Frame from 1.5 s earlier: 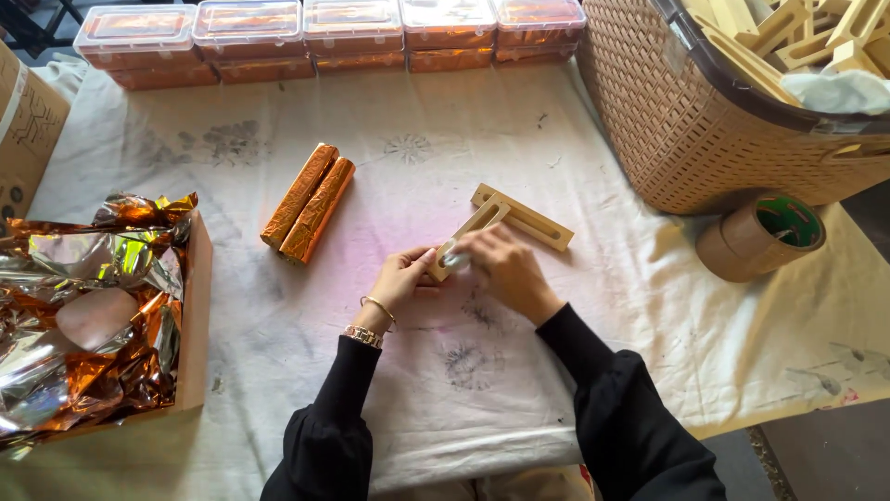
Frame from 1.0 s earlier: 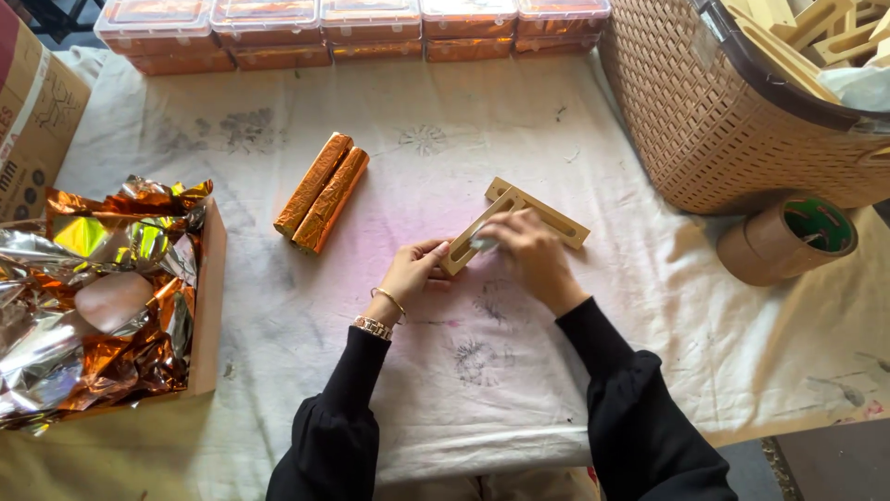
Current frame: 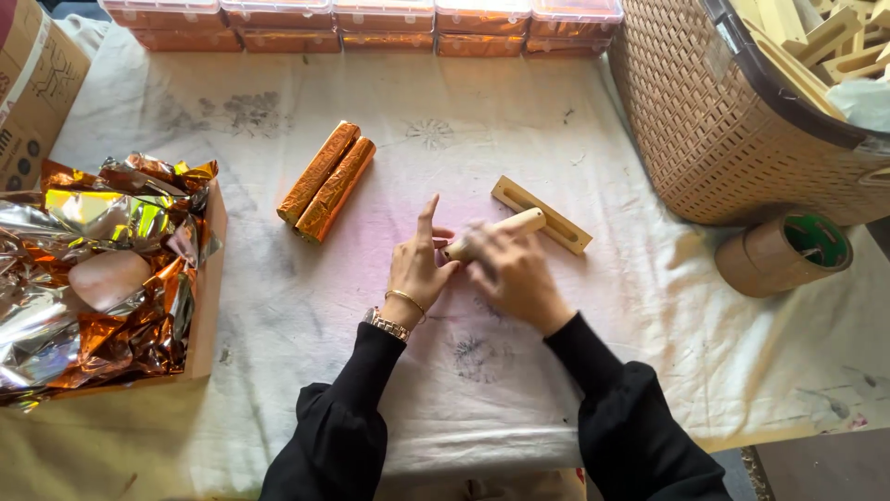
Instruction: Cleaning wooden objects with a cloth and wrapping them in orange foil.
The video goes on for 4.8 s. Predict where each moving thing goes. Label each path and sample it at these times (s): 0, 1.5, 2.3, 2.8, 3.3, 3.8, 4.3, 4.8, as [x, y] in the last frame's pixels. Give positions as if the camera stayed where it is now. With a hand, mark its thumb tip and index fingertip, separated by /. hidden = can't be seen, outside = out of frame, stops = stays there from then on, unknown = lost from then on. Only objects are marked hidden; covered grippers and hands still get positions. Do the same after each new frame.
slotted wooden piece: [495, 234] [488, 223] [487, 220] [488, 223] [493, 217] [487, 216] [496, 221] [488, 228]
small white cloth: [473, 237] [508, 218] [505, 212] [505, 216] [510, 209] [501, 213] [497, 235] [498, 233]
left hand: [458, 265]/[432, 193] [455, 259]/[441, 239] [448, 257]/[441, 235] [439, 256]/[443, 235] [442, 249]/[446, 227] [452, 247]/[441, 222] [460, 260]/[458, 243] [457, 260]/[451, 224]
right hand: [476, 255]/[468, 229] [509, 237]/[497, 224] [507, 226]/[495, 213] [507, 233]/[492, 215] [509, 228]/[499, 211] [501, 228]/[493, 213] [499, 235]/[495, 223] [492, 240]/[492, 229]

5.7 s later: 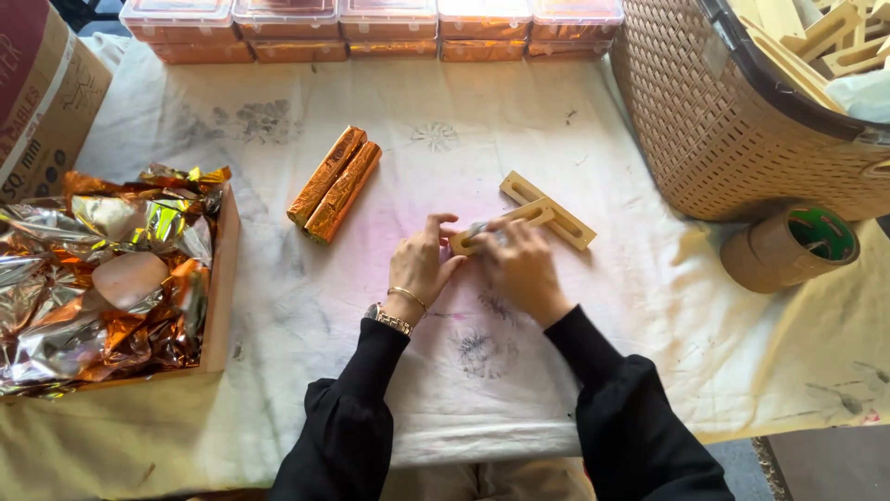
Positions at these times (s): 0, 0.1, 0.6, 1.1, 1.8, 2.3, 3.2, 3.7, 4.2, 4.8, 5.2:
small white cloth: [480, 234] [474, 237] [470, 236] [461, 244] [503, 209] [521, 205] [522, 212] [510, 220] [471, 228] [474, 233] [496, 220]
left hand: [463, 258]/[451, 217] [461, 259]/[450, 218] [462, 255]/[451, 219] [460, 253]/[449, 216] [463, 256]/[454, 217] [468, 257]/[452, 216] [465, 258]/[450, 212] [466, 257]/[458, 224] [447, 228]/[458, 237] [450, 234]/[457, 238] [477, 254]/[467, 244]
right hand: [483, 248]/[481, 238] [474, 254]/[474, 243] [476, 255]/[472, 241] [476, 256]/[463, 237] [504, 235]/[488, 212] [527, 221]/[515, 204] [512, 228]/[510, 220] [505, 235]/[498, 226] [479, 251]/[466, 234] [488, 253]/[469, 237] [497, 238]/[488, 225]

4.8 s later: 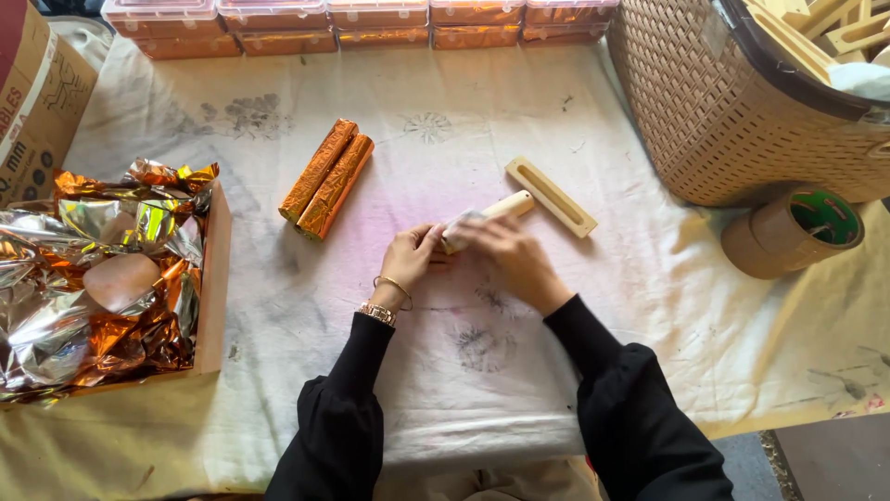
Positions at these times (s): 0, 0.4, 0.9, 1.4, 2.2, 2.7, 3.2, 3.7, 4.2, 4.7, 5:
small white cloth: [466, 227] [488, 213] [497, 211] [488, 215] [497, 208] [472, 224] [464, 230] [463, 231] [461, 240] [480, 224] [483, 219]
left hand: [441, 228]/[449, 232] [469, 248]/[459, 238] [463, 255]/[454, 227] [456, 252]/[448, 223] [455, 251]/[443, 229] [454, 232]/[448, 232] [460, 247]/[446, 216] [454, 247]/[447, 216] [459, 248]/[447, 217] [461, 249]/[443, 213] [460, 248]/[442, 212]
right hand: [480, 246]/[460, 230] [489, 231]/[479, 218] [501, 232]/[491, 217] [492, 231]/[483, 217] [491, 229]/[481, 214] [476, 245]/[467, 238] [470, 247]/[461, 233] [473, 246]/[464, 233] [474, 251]/[463, 227] [488, 240]/[482, 227] [492, 234]/[478, 224]

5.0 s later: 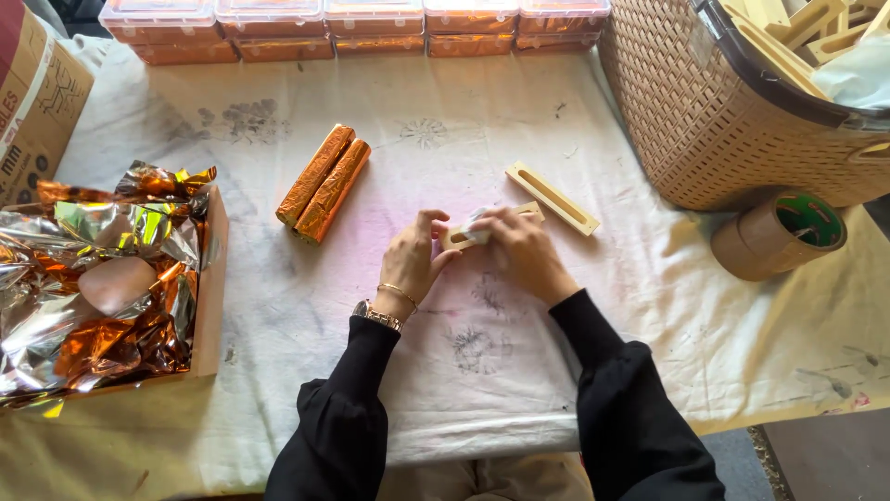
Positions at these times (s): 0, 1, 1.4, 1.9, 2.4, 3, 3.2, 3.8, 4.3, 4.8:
slotted wooden piece: [492, 227] [429, 197] stops
slotted wooden piece: [553, 198] [480, 224] [495, 222] [495, 222] [494, 223] [486, 228] [495, 222] [498, 219] [493, 217] [492, 229]
small white cloth: [480, 223] [504, 216] [475, 221] [468, 236] [460, 241] [494, 216] [459, 237] [466, 234] [457, 232] [458, 210]
left hand: [457, 251]/[439, 216] [459, 249]/[451, 224] [456, 250]/[443, 230] [459, 254]/[448, 221] [455, 254]/[443, 219] [459, 256]/[449, 221] [456, 257]/[445, 221] [455, 253]/[448, 220] [452, 251]/[443, 216] [446, 226]/[449, 223]
right hand: [489, 238]/[475, 227] [510, 233]/[495, 219] [479, 241]/[473, 224] [470, 247]/[459, 224] [467, 244]/[456, 219] [495, 225]/[487, 199] [467, 246]/[453, 217] [472, 244]/[461, 222] [464, 247]/[456, 220] [469, 234]/[458, 209]

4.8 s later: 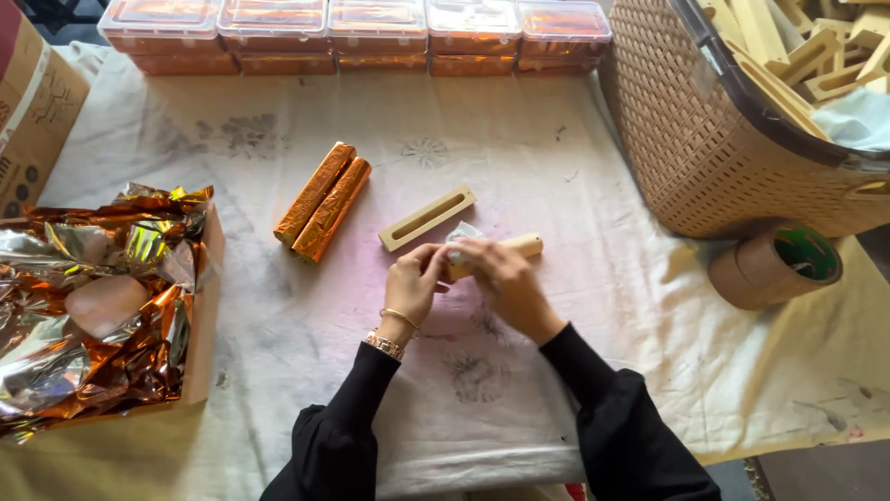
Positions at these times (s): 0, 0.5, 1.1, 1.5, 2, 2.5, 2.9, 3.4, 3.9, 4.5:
slotted wooden piece: [427, 218] [427, 218] [427, 218] [436, 219] [472, 263] stops
slotted wooden piece: [494, 256] [489, 254] [484, 251] [492, 236] [475, 253] stops
small white cloth: [463, 242] [466, 260] [570, 235] stops
left hand: [447, 251]/[450, 247] [444, 269]/[441, 247] [451, 265]/[447, 234] [417, 252]/[410, 239] [442, 273]/[441, 229] [445, 268]/[441, 241] [447, 267]/[442, 239] [444, 266]/[441, 239] [446, 265]/[441, 241] [434, 272]/[429, 230]
right hand: [471, 261]/[461, 237] [492, 291]/[468, 275] [507, 268]/[502, 234] [512, 257]/[512, 226] [503, 267]/[495, 238] [501, 265]/[492, 235] [500, 263]/[490, 233] [500, 266]/[489, 232] [500, 266]/[490, 234] [506, 267]/[503, 234]

